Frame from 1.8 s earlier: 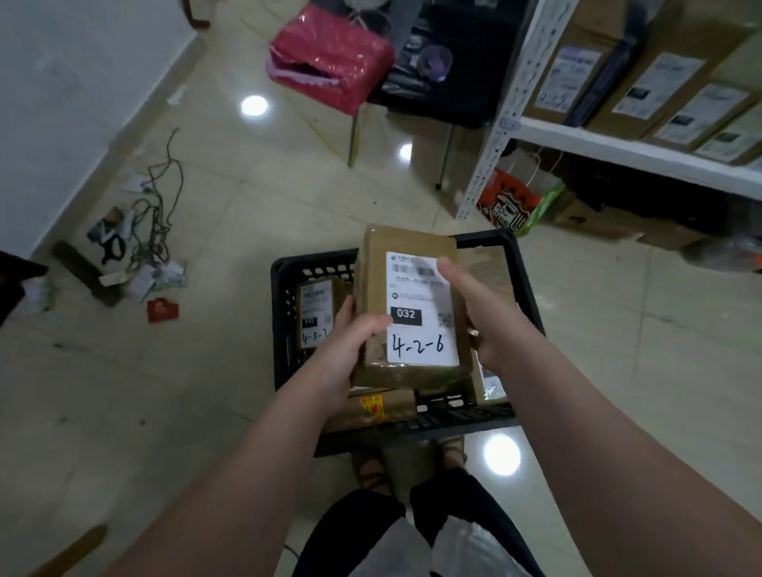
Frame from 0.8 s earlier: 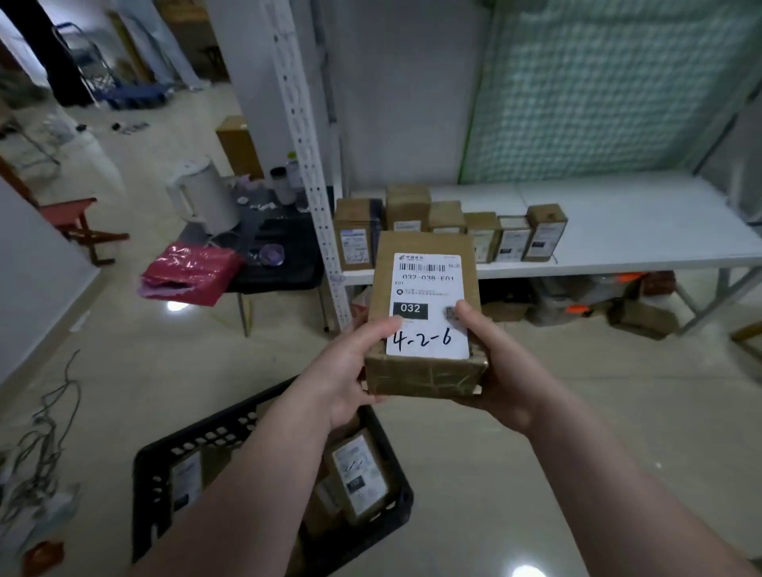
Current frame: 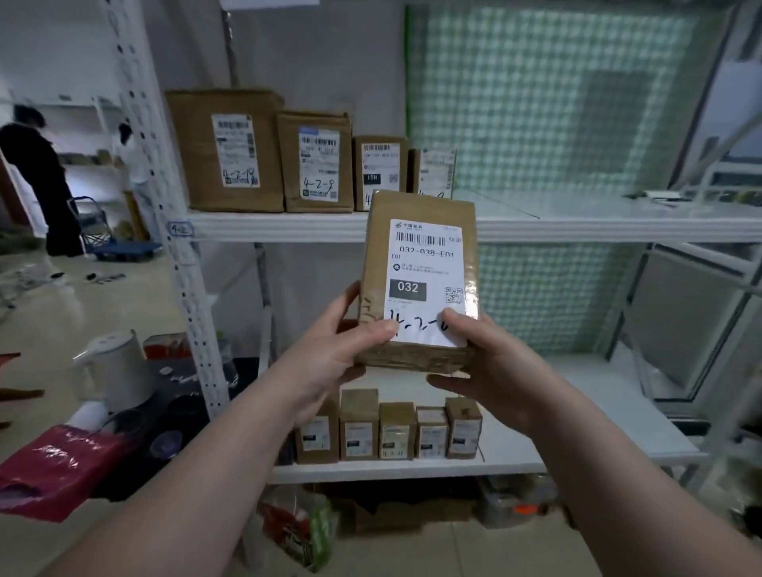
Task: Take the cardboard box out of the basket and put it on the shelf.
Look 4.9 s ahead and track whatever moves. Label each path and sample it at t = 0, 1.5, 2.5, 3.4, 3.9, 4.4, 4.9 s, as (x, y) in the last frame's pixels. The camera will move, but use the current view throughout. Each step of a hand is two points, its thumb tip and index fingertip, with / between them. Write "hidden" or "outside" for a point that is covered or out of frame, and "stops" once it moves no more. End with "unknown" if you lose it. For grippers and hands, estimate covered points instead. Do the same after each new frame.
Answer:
tall cardboard box marked 4-2-6: (420, 280) (481, 181) (472, 181) (457, 179) (446, 183) (446, 183) hidden
left hand: (403, 330)/(380, 281) (465, 221)/(445, 223) (449, 164)/(442, 146) (444, 169)/(443, 142) (450, 230)/(451, 238) (329, 421)/(333, 432) outside
right hand: (437, 320)/(424, 305) (490, 205)/(543, 158) (482, 205)/(521, 166) (487, 198)/(517, 169) (470, 232)/(470, 231) (364, 376)/(367, 392) outside

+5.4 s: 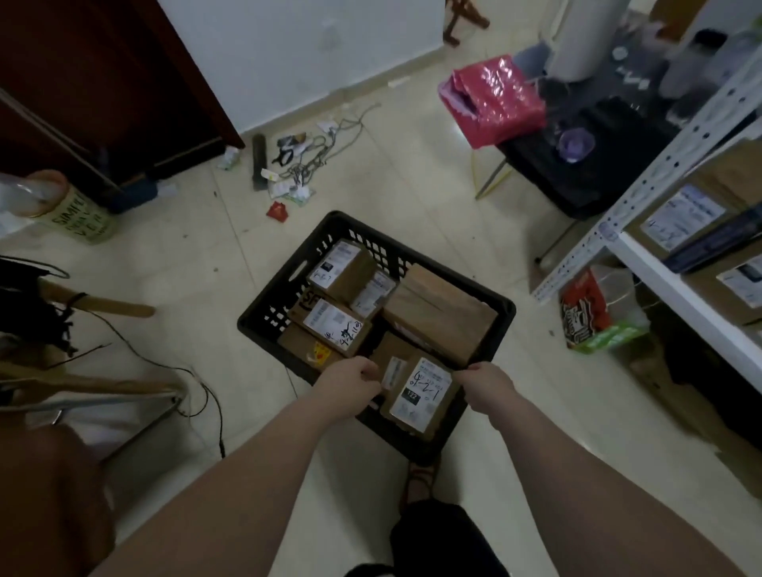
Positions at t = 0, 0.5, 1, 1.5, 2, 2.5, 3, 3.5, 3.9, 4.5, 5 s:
cardboard box marked 4-2-1: (420, 395) (420, 395) (394, 379) (384, 348) (429, 329) (513, 344) outside outside hidden hidden hidden
left hand: (380, 378)/(377, 362) (401, 390)/(396, 384) (384, 374)/(380, 375) (366, 330)/(362, 332) (395, 321)/(405, 299) (470, 329)/(471, 291) (713, 510)/(710, 448) outside unknown
right hand: (454, 379)/(461, 385) (426, 388)/(432, 394) (414, 369)/(424, 374) (404, 348)/(406, 354) (440, 343)/(444, 341) (446, 414)/(534, 362) outside outside unknown

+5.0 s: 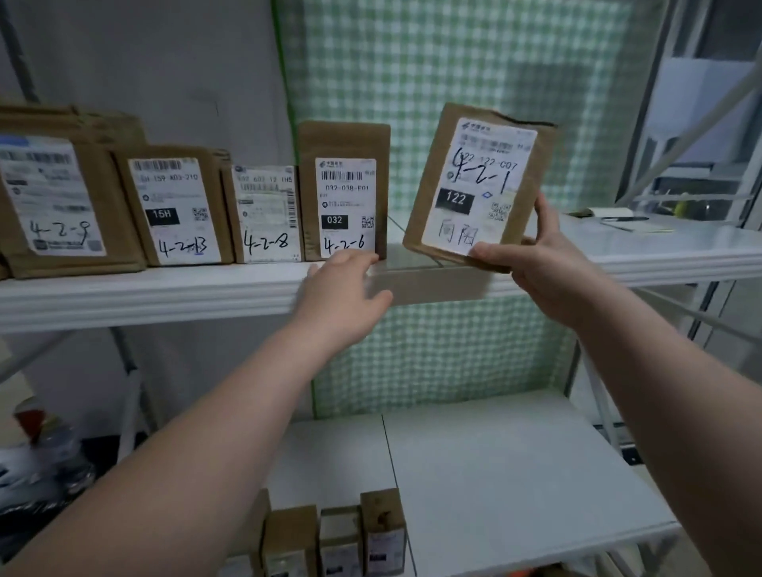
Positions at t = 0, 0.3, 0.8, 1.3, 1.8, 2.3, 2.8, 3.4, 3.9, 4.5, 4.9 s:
cardboard box marked 4-2-1: (480, 187) (453, 209) (457, 205) (440, 201) (438, 199) (456, 204) hidden hidden hidden hidden hidden
left hand: (389, 287)/(376, 250) (389, 280)/(374, 252) (407, 281)/(380, 273) (407, 284)/(379, 274) (408, 291)/(380, 269) (390, 368)/(367, 325) unknown
right hand: (465, 260)/(515, 195) (452, 270)/(476, 193) (445, 242)/(495, 163) (433, 241)/(473, 173) (436, 245)/(464, 178) (428, 288)/(420, 275) outside unknown

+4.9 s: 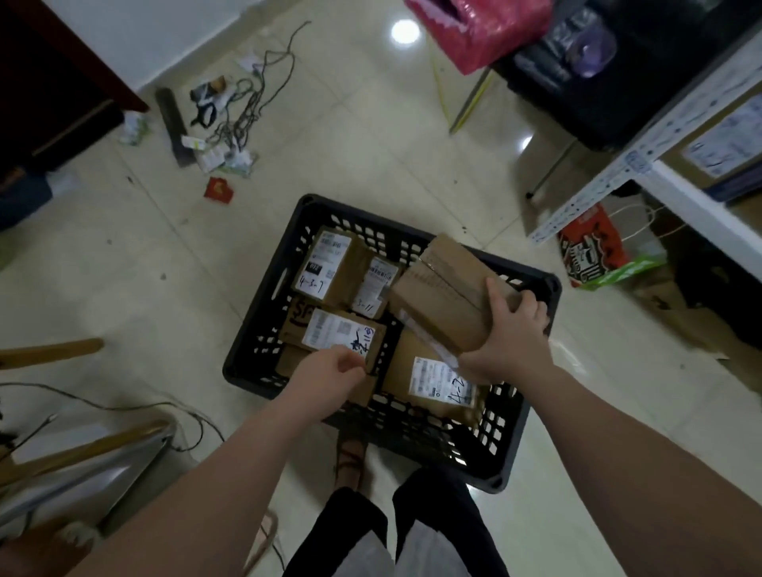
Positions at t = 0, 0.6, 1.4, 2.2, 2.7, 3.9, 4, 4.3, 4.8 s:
large cardboard box marked 4-3-24: (450, 300) (476, 266) (478, 249) (547, 280) outside outside outside outside outside
left hand: (364, 365)/(366, 360) (369, 279)/(380, 239) (426, 338)/(624, 21) (414, 275)/(443, 224) (761, 545)/(686, 437) outside outside outside outside
right hand: (454, 356)/(491, 274) (572, 390)/(492, 320) (490, 433)/(587, 96) outside unknown

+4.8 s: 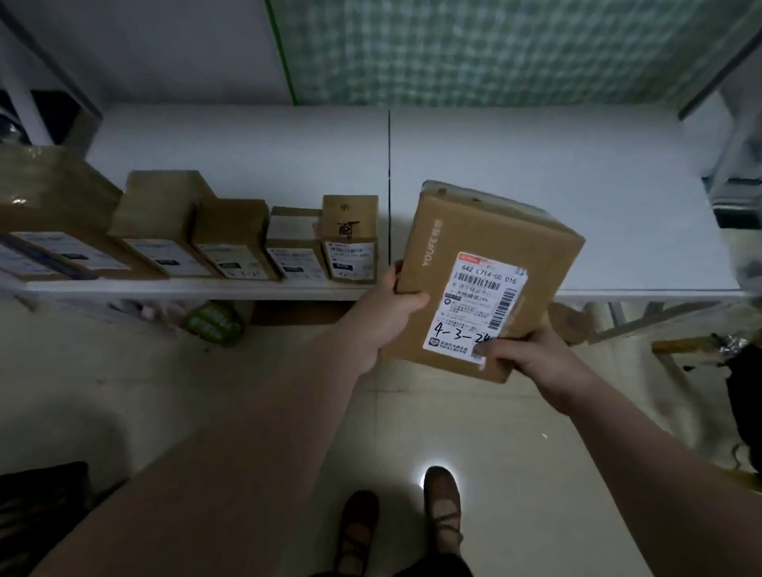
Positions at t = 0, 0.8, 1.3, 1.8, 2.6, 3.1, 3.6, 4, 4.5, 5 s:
large cardboard box marked 4-3-24: (482, 283) (441, 230) (442, 228) (444, 221) (437, 222) stops
left hand: (430, 294)/(425, 265) (390, 296)/(386, 305) (392, 286)/(378, 287) (388, 285)/(386, 288) (369, 353)/(371, 355) outside outside outside outside outside
right hand: (471, 354)/(482, 312) (443, 289)/(471, 273) (433, 293)/(465, 272) (438, 283)/(461, 260) (428, 359)/(427, 354) (268, 519)/(259, 553) outside outside outside outside

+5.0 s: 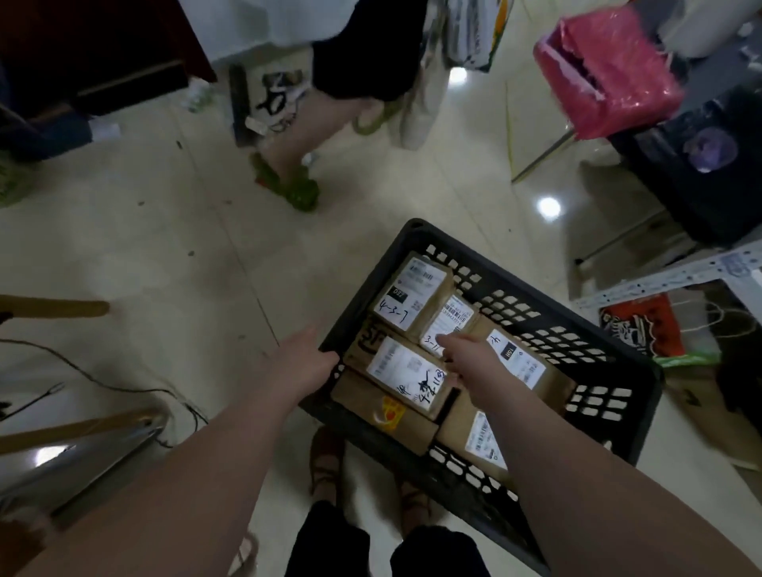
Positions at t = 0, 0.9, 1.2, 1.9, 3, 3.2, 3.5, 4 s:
small cardboard box marked 4-3-7: (412, 294) (418, 286) (469, 292) outside hidden hidden outside outside
left hand: (337, 348)/(322, 315) (336, 334)/(352, 291) (423, 286)/(418, 276) unknown
right hand: (432, 337)/(442, 340) (408, 294)/(426, 306) (485, 301)/(461, 305) unknown

